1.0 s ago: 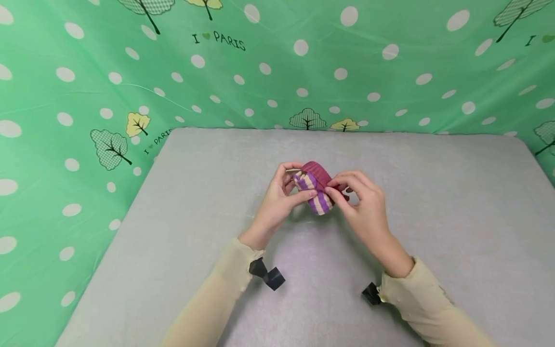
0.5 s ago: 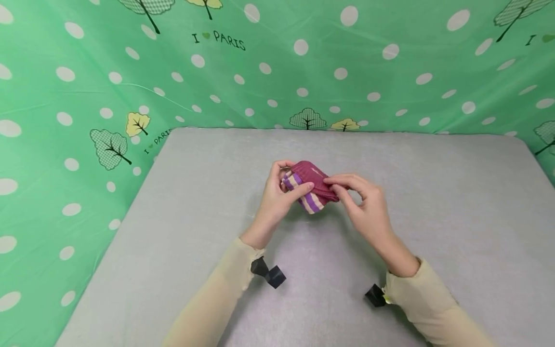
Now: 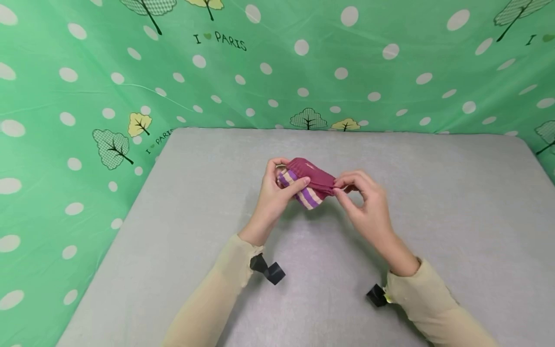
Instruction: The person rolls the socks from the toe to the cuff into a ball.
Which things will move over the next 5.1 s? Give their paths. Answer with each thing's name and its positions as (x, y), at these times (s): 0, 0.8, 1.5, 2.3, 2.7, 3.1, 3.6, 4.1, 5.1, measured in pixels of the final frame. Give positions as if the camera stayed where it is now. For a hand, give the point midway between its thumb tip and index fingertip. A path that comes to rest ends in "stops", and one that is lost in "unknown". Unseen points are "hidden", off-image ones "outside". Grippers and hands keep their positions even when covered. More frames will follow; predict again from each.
maroon and purple striped sock bundle: (306, 183) (312, 183) (313, 178) (322, 191) (323, 197) (318, 195) (327, 192) (320, 191) (318, 184)
left hand: (297, 171) (301, 175) (309, 177) (320, 185) (319, 185) (312, 184) (318, 186) (313, 184) (315, 182)
right hand: (333, 189) (330, 190) (333, 190) (335, 177) (338, 182) (335, 190) (342, 182) (337, 188) (337, 189)

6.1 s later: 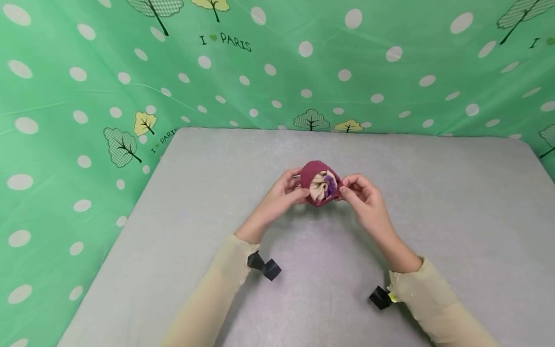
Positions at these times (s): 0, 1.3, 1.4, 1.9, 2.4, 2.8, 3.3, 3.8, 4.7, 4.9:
maroon and purple striped sock bundle: (320, 183) (312, 188) (311, 189) (312, 194) (317, 191) (315, 194) (314, 193) (316, 187) (322, 190) (322, 188)
left hand: (305, 181) (312, 177) (312, 177) (307, 180) (304, 181) (309, 186) (310, 183) (305, 183) (314, 188) (314, 188)
right hand: (339, 188) (331, 194) (329, 195) (333, 195) (340, 192) (335, 191) (331, 198) (342, 193) (344, 186) (342, 185)

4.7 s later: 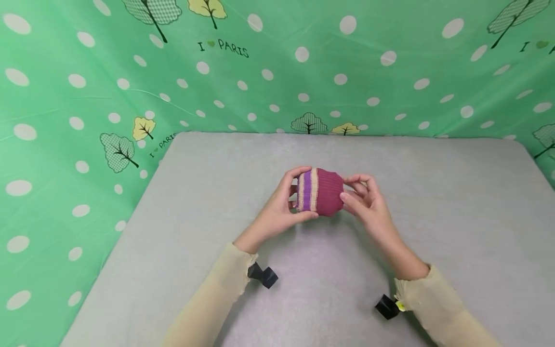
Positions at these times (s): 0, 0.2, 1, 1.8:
maroon and purple striped sock bundle: (320, 192) (320, 190) (329, 193) (336, 183)
left hand: (312, 191) (312, 190) (314, 193) (323, 183)

